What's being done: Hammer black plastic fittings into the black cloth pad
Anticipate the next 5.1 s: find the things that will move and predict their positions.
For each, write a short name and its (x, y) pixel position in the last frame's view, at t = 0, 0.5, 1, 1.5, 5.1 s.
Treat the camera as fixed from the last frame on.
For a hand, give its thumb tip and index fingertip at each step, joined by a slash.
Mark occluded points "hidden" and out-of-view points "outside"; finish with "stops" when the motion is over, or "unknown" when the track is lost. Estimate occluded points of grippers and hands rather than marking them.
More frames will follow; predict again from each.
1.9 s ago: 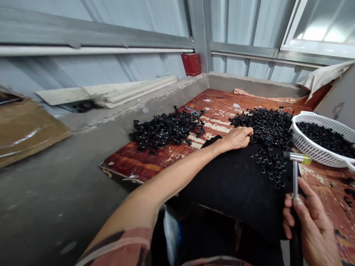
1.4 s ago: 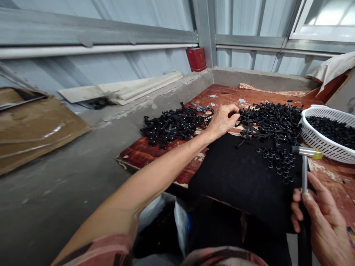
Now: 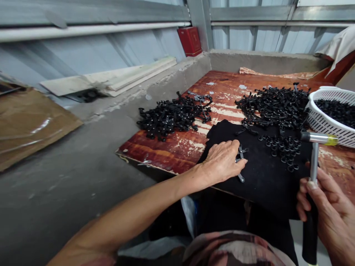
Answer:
small yellow-tipped mallet: (313, 185) (312, 185) (311, 185) (312, 184) (325, 191)
handful of black plastic fittings: (241, 160) (252, 162) (261, 142) (249, 127) (291, 179)
left hand: (242, 160)/(236, 156) (262, 164)/(261, 159) (260, 144)/(253, 151) (250, 125)/(244, 133) (290, 184)/(285, 178)
right hand: (306, 181)/(308, 166) (306, 179)/(305, 167) (306, 180)/(304, 167) (307, 182)/(305, 168) (309, 180)/(304, 181)

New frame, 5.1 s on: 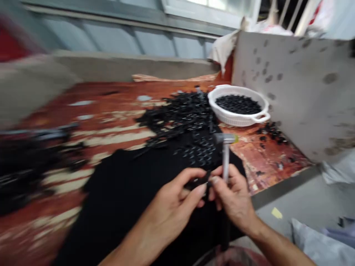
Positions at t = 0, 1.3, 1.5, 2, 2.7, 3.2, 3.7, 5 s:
small yellow-tipped mallet: (225, 177) (223, 179) (223, 178) (223, 178) (223, 179) (219, 179) (220, 179) (189, 152)
handful of black plastic fittings: (204, 182) (162, 156) (166, 156) (166, 157) (166, 156) (165, 155) (165, 155) (161, 157)
left hand: (200, 189)/(201, 183) (161, 149)/(154, 154) (164, 152)/(159, 156) (163, 155)/(161, 158) (163, 155)/(160, 159) stops
right hand: (208, 178)/(212, 178) (211, 181)/(215, 176) (210, 181)/(215, 176) (210, 182)/(215, 176) (213, 180)/(214, 174) (211, 179)/(211, 174) (212, 179)/(212, 173) (206, 165)/(184, 149)

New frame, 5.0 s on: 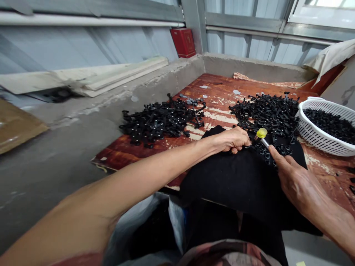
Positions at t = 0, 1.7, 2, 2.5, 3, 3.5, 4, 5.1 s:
small yellow-tipped mallet: (273, 153) hidden (310, 182) (309, 181) (309, 181) (308, 181) (300, 176) (280, 151)
handful of black plastic fittings: (250, 146) (254, 140) stops
left hand: (249, 145)/(249, 145) (253, 140)/(246, 139) (256, 138)/(249, 135) (255, 138)/(249, 135) (256, 138)/(249, 135) (256, 138)/(249, 135) (255, 140)/(249, 139) (254, 141)/(250, 139)

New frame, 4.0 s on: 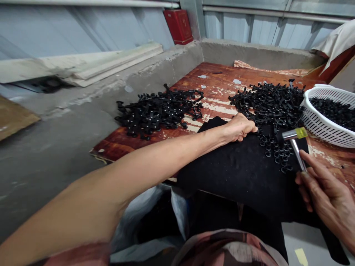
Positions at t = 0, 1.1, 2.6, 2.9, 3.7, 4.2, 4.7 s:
small yellow-tipped mallet: (303, 168) (282, 142) (301, 158) (301, 158) (299, 158) (298, 158) (292, 148)
right hand: (302, 173)/(300, 151) (291, 154)/(282, 133) (299, 165)/(295, 142) (298, 165)/(294, 142) (299, 166)/(294, 144) (296, 163)/(292, 143) (293, 154)/(284, 133)

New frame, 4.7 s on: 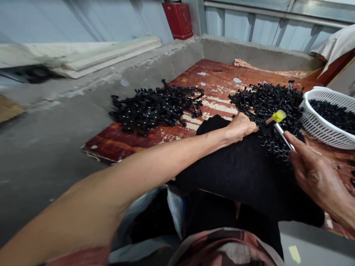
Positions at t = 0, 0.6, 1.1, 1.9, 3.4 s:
small yellow-tipped mallet: (292, 149) (287, 146) (297, 147) (297, 147) (311, 201)
handful of black plastic fittings: (259, 131) (259, 130) (258, 131) (255, 132) (243, 151)
left hand: (256, 131)/(251, 128) (257, 131)/(251, 128) (258, 132)/(252, 129) (251, 134)/(253, 132) (256, 141)/(258, 147)
right hand: (293, 154)/(284, 133) (294, 154)/(288, 130) (294, 153)/(286, 130) (292, 157)/(282, 133) (300, 194)/(293, 195)

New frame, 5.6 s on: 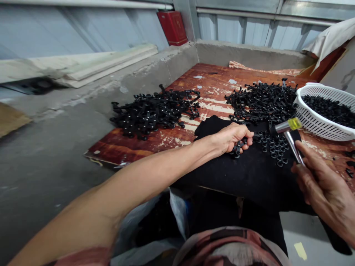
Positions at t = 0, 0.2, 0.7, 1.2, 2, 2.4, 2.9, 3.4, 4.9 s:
small yellow-tipped mallet: (301, 163) (293, 152) (287, 152) (304, 154) (311, 160) (316, 176) stops
handful of black plastic fittings: (240, 146) (240, 147) (240, 148) (240, 148) (237, 143) (253, 136) stops
left hand: (253, 136)/(252, 139) (252, 136)/(251, 141) (252, 138)/(252, 141) (252, 137)/(251, 143) (248, 136)/(247, 140) (251, 129)/(249, 132) (258, 126)/(252, 132) stops
right hand: (296, 165)/(293, 141) (293, 161)/(284, 137) (292, 162)/(282, 137) (296, 160)/(288, 134) (304, 163)/(304, 139) (314, 174)/(313, 154) stops

